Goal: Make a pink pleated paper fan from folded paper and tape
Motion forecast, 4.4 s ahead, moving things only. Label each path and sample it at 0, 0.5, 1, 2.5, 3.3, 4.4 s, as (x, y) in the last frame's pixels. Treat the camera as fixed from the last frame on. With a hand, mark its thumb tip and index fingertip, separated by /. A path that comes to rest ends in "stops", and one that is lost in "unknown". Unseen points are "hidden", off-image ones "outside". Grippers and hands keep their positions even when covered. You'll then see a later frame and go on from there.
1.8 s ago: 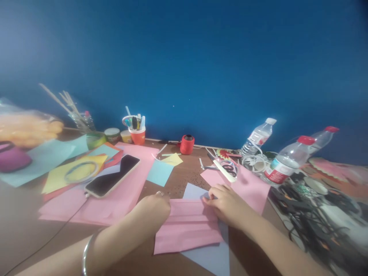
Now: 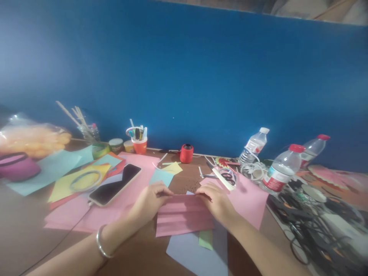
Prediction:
pink pleated paper sheet: (185, 215) (185, 205) (186, 206) (186, 205) (186, 237) (182, 241)
left hand: (168, 195)/(171, 198) (166, 211)/(168, 217) (172, 219)/(174, 227) (169, 219)/(167, 226) (169, 214)/(173, 215) (171, 206)/(170, 205)
right hand: (200, 193)/(196, 196) (202, 214)/(197, 218) (196, 220)/(197, 225) (204, 218)/(205, 224) (206, 213)/(203, 218) (186, 212)/(184, 217)

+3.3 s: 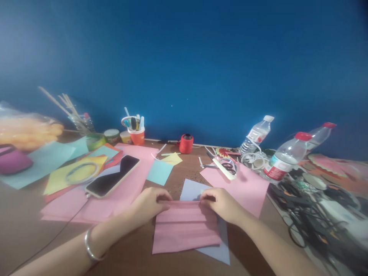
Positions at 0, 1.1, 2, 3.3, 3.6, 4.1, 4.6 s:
pink pleated paper sheet: (186, 226) (182, 230) (187, 237) (184, 222) (183, 215) stops
left hand: (168, 205)/(173, 205) (171, 197)/(170, 196) (174, 205)/(174, 203) (167, 193)/(166, 195) (164, 191)/(165, 192) (165, 195)/(169, 198) (155, 209)/(167, 206)
right hand: (206, 203)/(203, 207) (186, 203)/(184, 207) (183, 207)/(184, 213) (194, 200)/(193, 203) (203, 193)/(202, 196) (199, 195)/(196, 198) (202, 200)/(204, 210)

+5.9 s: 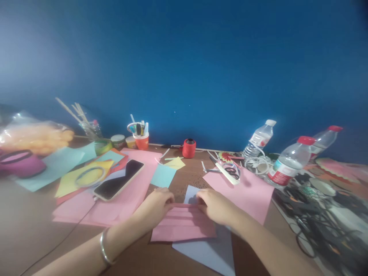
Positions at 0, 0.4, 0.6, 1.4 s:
pink pleated paper sheet: (185, 223) (188, 185) (187, 202) (186, 202)
left hand: (169, 202)/(172, 205) (165, 198)/(169, 202) (172, 212)/(174, 218) (173, 215)/(177, 224)
right hand: (205, 206)/(202, 208) (209, 196)/(205, 200) (207, 208)/(209, 217) (199, 216)/(204, 222)

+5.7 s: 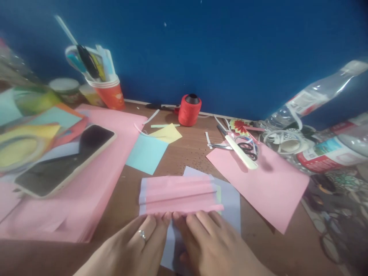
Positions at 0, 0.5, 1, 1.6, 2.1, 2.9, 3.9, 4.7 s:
pink pleated paper sheet: (180, 196) (178, 198) (176, 195) outside (177, 239) (180, 241) (177, 234) (179, 209)
left hand: (156, 247)/(169, 235) (129, 255)/(148, 235) (153, 217)/(154, 223) (142, 237)/(145, 233) (147, 212)/(153, 216) (136, 227)/(149, 225) (150, 214)/(153, 219) (149, 223)/(151, 230)
right hand: (186, 241)/(180, 225) (226, 226)/(217, 220) (199, 207)/(202, 214) (214, 237)/(208, 240) (199, 217)/(197, 219) (214, 218)/(214, 231) (205, 217)/(203, 221) (208, 224)/(201, 226)

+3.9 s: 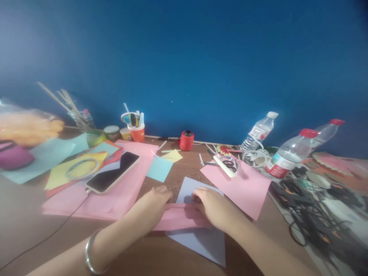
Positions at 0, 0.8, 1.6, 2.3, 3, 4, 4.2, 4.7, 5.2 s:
pink pleated paper sheet: (182, 217) (183, 200) (181, 199) (182, 200) (184, 198) (183, 207) (185, 228) (185, 242) (181, 221)
left hand: (165, 205)/(166, 209) (165, 208)/(165, 216) (151, 214)/(172, 215) (157, 216)/(159, 225) (160, 208)/(167, 213) (167, 201)/(170, 205) (168, 203)/(168, 208) (172, 218)/(173, 222) (165, 204)/(167, 206)
right hand: (199, 204)/(198, 207) (201, 207)/(198, 211) (199, 204)/(192, 209) (210, 204)/(208, 212) unknown

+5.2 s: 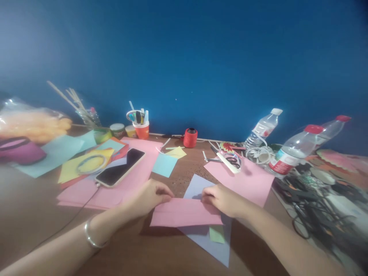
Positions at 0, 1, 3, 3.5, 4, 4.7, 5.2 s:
pink pleated paper sheet: (186, 212) (186, 208) (187, 215) (187, 216) (188, 211) (190, 212) (193, 196)
left hand: (171, 197)/(172, 199) (161, 197)/(172, 199) unknown
right hand: (206, 197)/(204, 205) (210, 199)/(205, 203) (219, 206)/(216, 214) (203, 204)/(204, 207) (197, 202)/(195, 206) (201, 199)/(200, 206) (213, 182)/(211, 188)

